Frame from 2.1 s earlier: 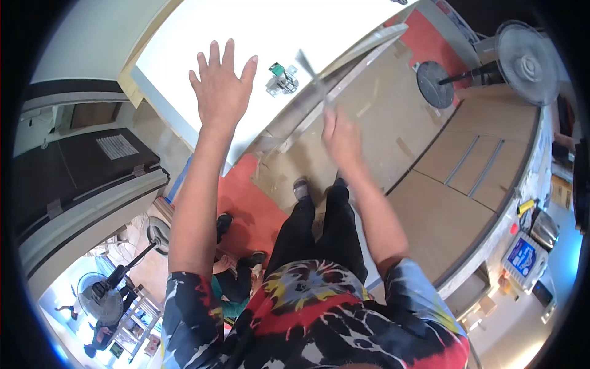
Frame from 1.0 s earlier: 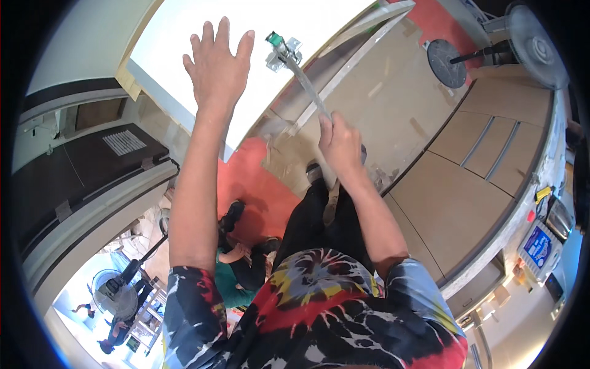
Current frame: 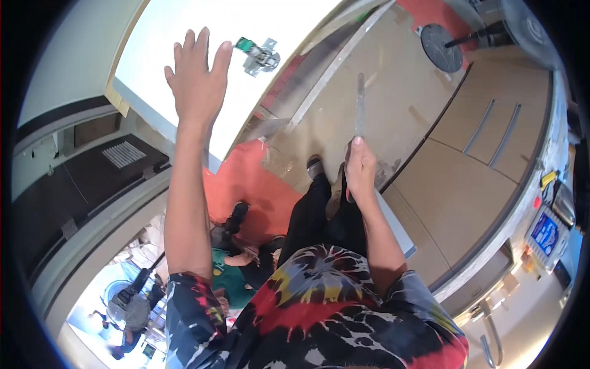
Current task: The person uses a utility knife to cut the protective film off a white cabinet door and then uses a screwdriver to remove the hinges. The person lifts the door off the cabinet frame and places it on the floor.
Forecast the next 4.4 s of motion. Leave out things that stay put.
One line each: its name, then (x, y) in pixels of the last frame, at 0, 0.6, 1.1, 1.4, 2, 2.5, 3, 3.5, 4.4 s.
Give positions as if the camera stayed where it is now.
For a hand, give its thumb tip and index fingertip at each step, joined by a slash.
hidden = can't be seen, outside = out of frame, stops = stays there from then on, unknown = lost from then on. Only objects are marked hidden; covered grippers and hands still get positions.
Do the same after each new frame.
metal file with red and black handle: (359, 135) (373, 148) (307, 114) (313, 114) (359, 124) (368, 141) (311, 118) (308, 114) (319, 131)
left hand: (233, 48)/(203, 31) (281, 41)/(230, 39) (226, 52)/(197, 36) (229, 53)/(199, 38) (260, 100)/(231, 62) (285, 63)/(239, 54) (229, 53)/(195, 38) (236, 47)/(201, 34) (239, 50)/(205, 39)
right hand: (356, 142)/(346, 149) (369, 155)/(360, 161) (306, 117)/(316, 128) (314, 112)/(320, 122) (356, 127)/(347, 143) (366, 143)/(355, 159) (310, 122)/(316, 134) (306, 120)/(312, 132) (317, 138)/(329, 143)

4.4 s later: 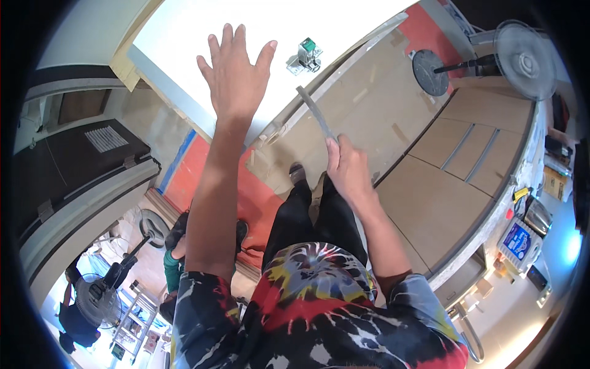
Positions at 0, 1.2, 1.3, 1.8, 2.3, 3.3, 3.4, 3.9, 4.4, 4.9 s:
metal file with red and black handle: (329, 136) (338, 125) (361, 119) (356, 71) (339, 99) (360, 100) (361, 76) outside outside outside
left hand: (272, 48)/(239, 30) (247, 50)/(226, 34) (258, 48)/(229, 31) (267, 48)/(236, 28) (264, 55)/(237, 34) (265, 58)/(240, 37) unknown
right hand: (328, 141)/(336, 147) (340, 129)/(351, 134) (357, 120)/(363, 131) (358, 81)/(359, 90) (345, 98)/(347, 105) (365, 101)/(368, 108) (368, 76)/(370, 85) outside (515, 180)/(516, 187) (519, 194)/(524, 201)

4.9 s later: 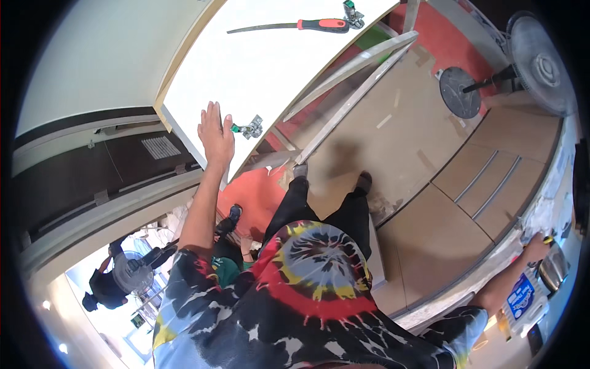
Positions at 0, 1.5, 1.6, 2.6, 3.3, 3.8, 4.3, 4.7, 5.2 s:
yellow utility knife: (547, 241) (272, 179) stops
left hand: (229, 118)/(216, 104) (258, 153)/(260, 149) (258, 152)/(260, 148) (262, 148)/(265, 147) (263, 149)/(267, 147) (264, 148)/(267, 145) stops
right hand: (539, 231)/(545, 239) (268, 170)/(269, 154) (269, 169)/(270, 152) (276, 165)/(278, 147) (278, 170)/(280, 150) (277, 165)/(281, 148) stops

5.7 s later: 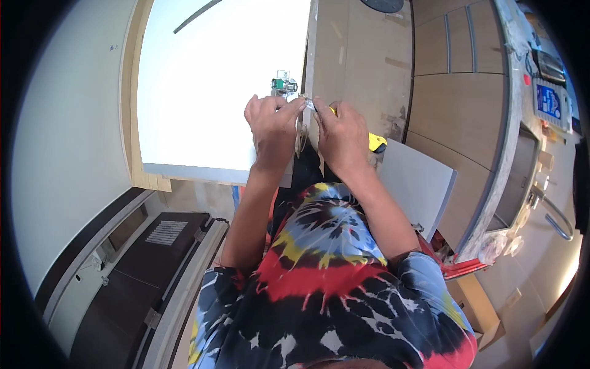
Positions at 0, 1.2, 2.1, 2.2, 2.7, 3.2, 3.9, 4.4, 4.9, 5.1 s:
yellow utility knife: (347, 126) (350, 122) (348, 113) (346, 111) (344, 104) (346, 99) (347, 93) (342, 74) (373, 54) (414, 66)
left hand: (299, 108)/(301, 101) (302, 107)/(304, 100) (299, 104)/(302, 93) (298, 102)/(301, 92) (299, 95)/(299, 86) (300, 96)/(300, 86) (304, 101)/(303, 89) (304, 100)/(301, 96) (304, 111)/(301, 94) (303, 128)/(296, 100)
right hand: (320, 118)/(317, 100) (324, 120)/(322, 99) (320, 107)/(318, 90) (318, 105)/(315, 88) (317, 100)/(312, 82) (317, 95)/(313, 78) (321, 90)/(317, 74) (319, 77)/(315, 62) (358, 49)/(356, 41) (419, 58)/(413, 65)

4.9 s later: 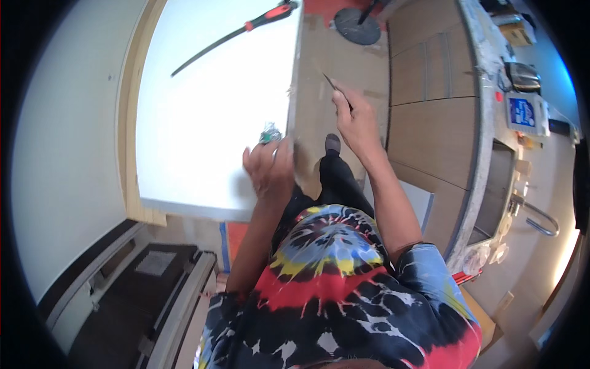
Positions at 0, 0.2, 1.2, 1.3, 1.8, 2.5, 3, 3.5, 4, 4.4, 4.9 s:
metal file with red and black handle: (240, 31) (240, 31) (240, 31) (225, 39) (335, 147) (296, 154) (310, 151) (310, 146) (319, 152) (318, 145) (361, 130)
yellow utility knife: (347, 101) (388, 104) (496, 96) stops
left hand: (287, 156)/(284, 141) (287, 170)/(279, 145) (296, 171)/(274, 163) (293, 184)/(271, 178) (231, 201)/(213, 201) (208, 146)/(179, 154) (210, 150)/(181, 158) unknown
right hand: (333, 98)/(331, 89) (390, 97)/(385, 103) (243, 30)/(232, 22) (217, 42)/(212, 35) (337, 149)/(331, 145) (299, 156)/(306, 154) (315, 156)/(322, 156) (314, 150)/(322, 151) (323, 156)/(333, 157) (323, 148)/(333, 149) (363, 135)/(360, 143)

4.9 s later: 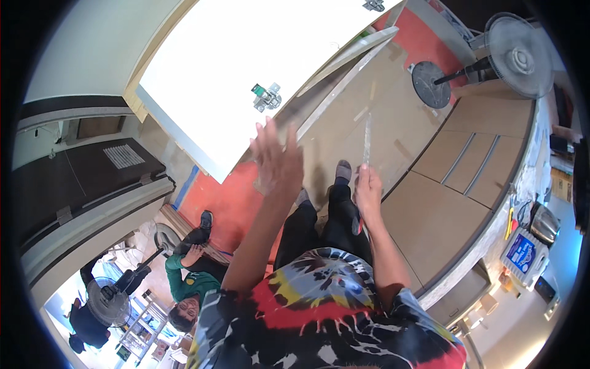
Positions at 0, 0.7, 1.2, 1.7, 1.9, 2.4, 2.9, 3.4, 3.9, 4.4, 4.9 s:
metal file with red and black handle: (366, 162) (306, 126) (344, 54) (336, 114) (350, 56) (341, 116) (352, 65) (343, 78) (340, 112) (331, 90) (346, 100)
left hand: (300, 149)/(289, 122) (251, 43)/(219, 32) unknown
right hand: (364, 166)/(358, 173) (308, 123)/(309, 125) (337, 73)/(340, 79) (338, 105)/(343, 108) (341, 105)/(346, 108) (341, 104)/(345, 105) (350, 69)/(354, 74) (342, 92)/(348, 95) (341, 102)/(346, 102) (332, 102)/(341, 108) (346, 97)/(352, 101)

